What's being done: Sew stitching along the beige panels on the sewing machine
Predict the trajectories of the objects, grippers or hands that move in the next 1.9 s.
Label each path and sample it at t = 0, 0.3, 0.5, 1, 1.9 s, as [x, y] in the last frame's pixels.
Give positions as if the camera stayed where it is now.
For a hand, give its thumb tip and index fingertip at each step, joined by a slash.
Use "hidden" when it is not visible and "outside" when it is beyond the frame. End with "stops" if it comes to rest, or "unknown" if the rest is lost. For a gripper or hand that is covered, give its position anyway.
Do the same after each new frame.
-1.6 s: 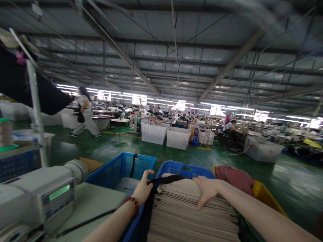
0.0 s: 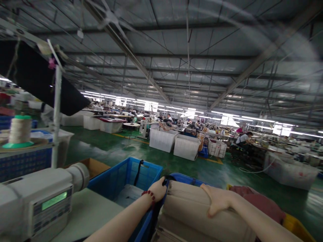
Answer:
bundle of small beige panels: [194, 197] [192, 194] [193, 192] [197, 191] [203, 203]
right hand: [214, 216]/[201, 193] [213, 214]/[201, 192] [212, 212]/[201, 191] [211, 213]/[200, 191] [236, 224]/[227, 204]

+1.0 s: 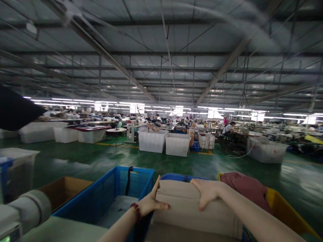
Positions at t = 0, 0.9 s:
bundle of small beige panels: [187, 190] [194, 202]
left hand: [168, 208]/[163, 177] [170, 206]/[171, 181]
right hand: [203, 209]/[191, 189] [226, 215]/[217, 195]

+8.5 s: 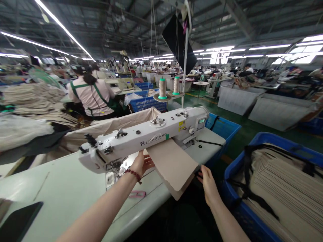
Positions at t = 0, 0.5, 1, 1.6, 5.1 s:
bundle of small beige panels: [173, 165] [167, 159] stops
left hand: [149, 149]/[153, 153] [158, 152]/[159, 151] [159, 150]/[157, 147] [158, 148]/[159, 148] outside/[44, 232]
right hand: [202, 166]/[197, 166] [180, 161]/[177, 167] [188, 161]/[180, 168] [178, 169]/[173, 168] outside

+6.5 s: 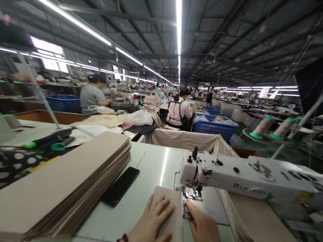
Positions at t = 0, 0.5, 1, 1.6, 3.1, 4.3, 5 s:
long beige panel: [168, 214] [170, 214] [172, 214] [170, 209] [170, 183] hidden [172, 169]

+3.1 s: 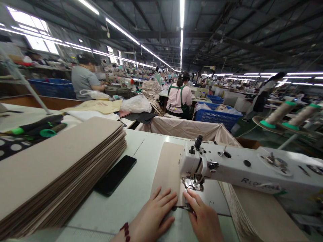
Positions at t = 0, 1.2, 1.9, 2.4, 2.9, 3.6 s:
long beige panel: [168, 173] hidden [170, 159] [162, 184] [151, 239] outside
right hand: [198, 213]/[184, 193] [197, 213]/[186, 193] [197, 212]/[185, 193] [194, 209]/[185, 194] [210, 238]/[201, 223] outside

